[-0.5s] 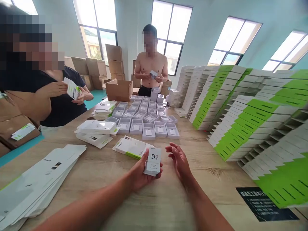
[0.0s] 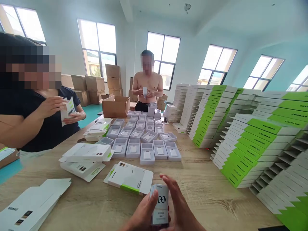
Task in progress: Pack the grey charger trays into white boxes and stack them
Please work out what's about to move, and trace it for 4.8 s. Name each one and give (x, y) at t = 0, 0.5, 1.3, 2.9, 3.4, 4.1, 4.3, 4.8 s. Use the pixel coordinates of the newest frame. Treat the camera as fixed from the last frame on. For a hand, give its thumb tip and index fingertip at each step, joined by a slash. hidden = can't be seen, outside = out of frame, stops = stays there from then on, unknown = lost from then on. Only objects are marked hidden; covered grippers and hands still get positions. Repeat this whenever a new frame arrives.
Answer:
stack of white instruction leaflets: (160, 204) (158, 212) (156, 220) (161, 206) (209, 169) (213, 169) stops
white and green packaging box: (128, 177) (128, 177) (128, 177) (128, 177) (128, 177) (128, 177) (128, 177) (141, 177)
left hand: (155, 190)/(166, 198) (154, 195)/(166, 198) outside/(168, 222) (163, 228)/(166, 190) (171, 230)/(175, 203) outside/(183, 226) (144, 205)/(153, 184) (125, 193)/(141, 167)
right hand: (159, 217)/(164, 178) (155, 227)/(159, 188) (161, 229)/outside (173, 201)/(169, 191) (203, 164)/(203, 163) (215, 165)/(218, 161) (188, 192)/(185, 186) (189, 191)/(185, 193)

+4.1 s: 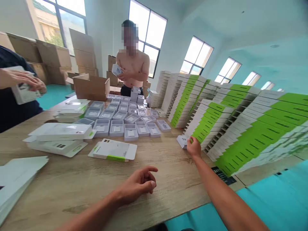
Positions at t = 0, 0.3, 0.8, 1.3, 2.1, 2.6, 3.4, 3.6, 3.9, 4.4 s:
white and green packaging box: (113, 150) (113, 150) (126, 149) (119, 146) (129, 157) (127, 154) (132, 155) (132, 157) (130, 161) (136, 163)
grey charger tray: (154, 129) (154, 129) (154, 129) (154, 129) (154, 129) (154, 129) (165, 141) (171, 168) (159, 180) (163, 194)
left hand: (155, 186)/(159, 174) (129, 167)/(137, 152) (112, 161)/(125, 141) (127, 161)/(124, 154) (127, 163)/(128, 150) (125, 162)/(127, 149) (126, 164)/(130, 151) (129, 165)/(132, 152) (127, 166)/(131, 154) (129, 167)/(134, 155)
right hand: (184, 138)/(186, 135) (164, 155)/(162, 153) (165, 155)/(162, 157) (182, 145)/(182, 142) (161, 190)/(153, 184) (153, 149)/(149, 141) (165, 148)/(170, 146) (171, 179)/(175, 173) (170, 197)/(161, 167) (176, 212)/(171, 180)

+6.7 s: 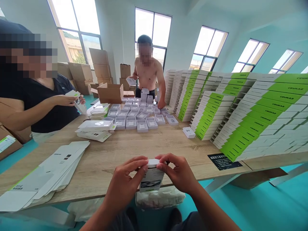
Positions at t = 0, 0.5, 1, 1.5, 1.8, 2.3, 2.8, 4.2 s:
white and green packaging box: (152, 175) (150, 173) (175, 129) (221, 88) (217, 91) stops
white and green packaging box: (96, 126) (96, 126) (96, 126) (96, 126) (96, 126) (96, 126) (96, 126) (137, 141)
left hand: (146, 168)/(149, 164) (144, 180)/(145, 166) (157, 150)/(166, 143) unknown
right hand: (157, 165)/(159, 167) (161, 173)/(160, 172) (184, 142)/(188, 126) (214, 94)/(218, 89) (163, 133)/(162, 131) (142, 132)/(141, 129) (134, 144)/(133, 146) (141, 140)/(136, 134)

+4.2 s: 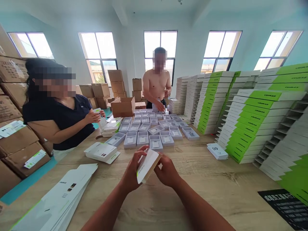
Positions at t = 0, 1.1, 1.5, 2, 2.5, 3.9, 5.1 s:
white and green packaging box: (148, 165) (151, 155) (157, 162) (150, 156) (147, 153) (159, 168) outside
white instruction leaflet: hidden (193, 152) (160, 167) hidden hidden hidden hidden
grey charger tray: (155, 142) (155, 142) (155, 142) (155, 142) (152, 166) (171, 188) outside
left hand: (148, 170)/(144, 154) (150, 162)/(147, 155) (150, 166)/(149, 158) (146, 160)/(141, 153) (141, 159)/(137, 151) (152, 170)/(154, 162) outside
right hand: (153, 164)/(146, 157) (201, 153)/(197, 154) (171, 179)/(161, 167) (164, 148)/(160, 141) (151, 173)/(152, 159) (166, 186)/(170, 163) outside

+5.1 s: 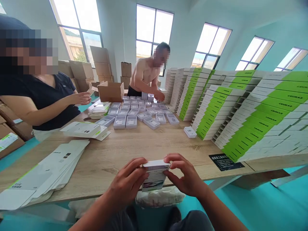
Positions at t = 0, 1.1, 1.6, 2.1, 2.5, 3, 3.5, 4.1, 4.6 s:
white and green packaging box: (154, 175) (153, 174) (165, 140) (229, 82) (228, 83) stops
white and green packaging box: (82, 129) (82, 129) (82, 129) (82, 129) (82, 129) (85, 129) (131, 133) (138, 130) (129, 127)
left hand: (142, 173)/(147, 173) (147, 175)/(154, 170) (162, 152)/(175, 148) (154, 155)/(163, 153) (154, 155)/(158, 153) (88, 130)/(87, 132) (125, 141)/(120, 132) (139, 144)/(131, 126) (135, 140)/(134, 136)
right hand: (168, 173)/(166, 169) (163, 174)/(161, 172) (178, 156)/(177, 133) (225, 81)/(228, 79) (160, 151)/(159, 150) (162, 149)/(162, 151) (155, 150)/(154, 146) (137, 139)/(136, 137) (184, 129)/(186, 128)

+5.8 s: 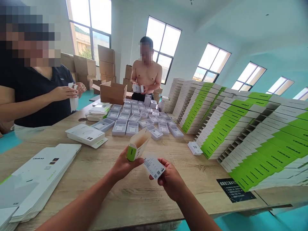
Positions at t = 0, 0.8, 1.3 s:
white and green packaging box: (138, 145) (138, 147) (143, 157)
left hand: (143, 159)/(142, 149) (141, 159)/(141, 148) (137, 167)/(144, 150)
right hand: (154, 166)/(154, 162) (161, 160)/(155, 159) (157, 164)/(155, 151)

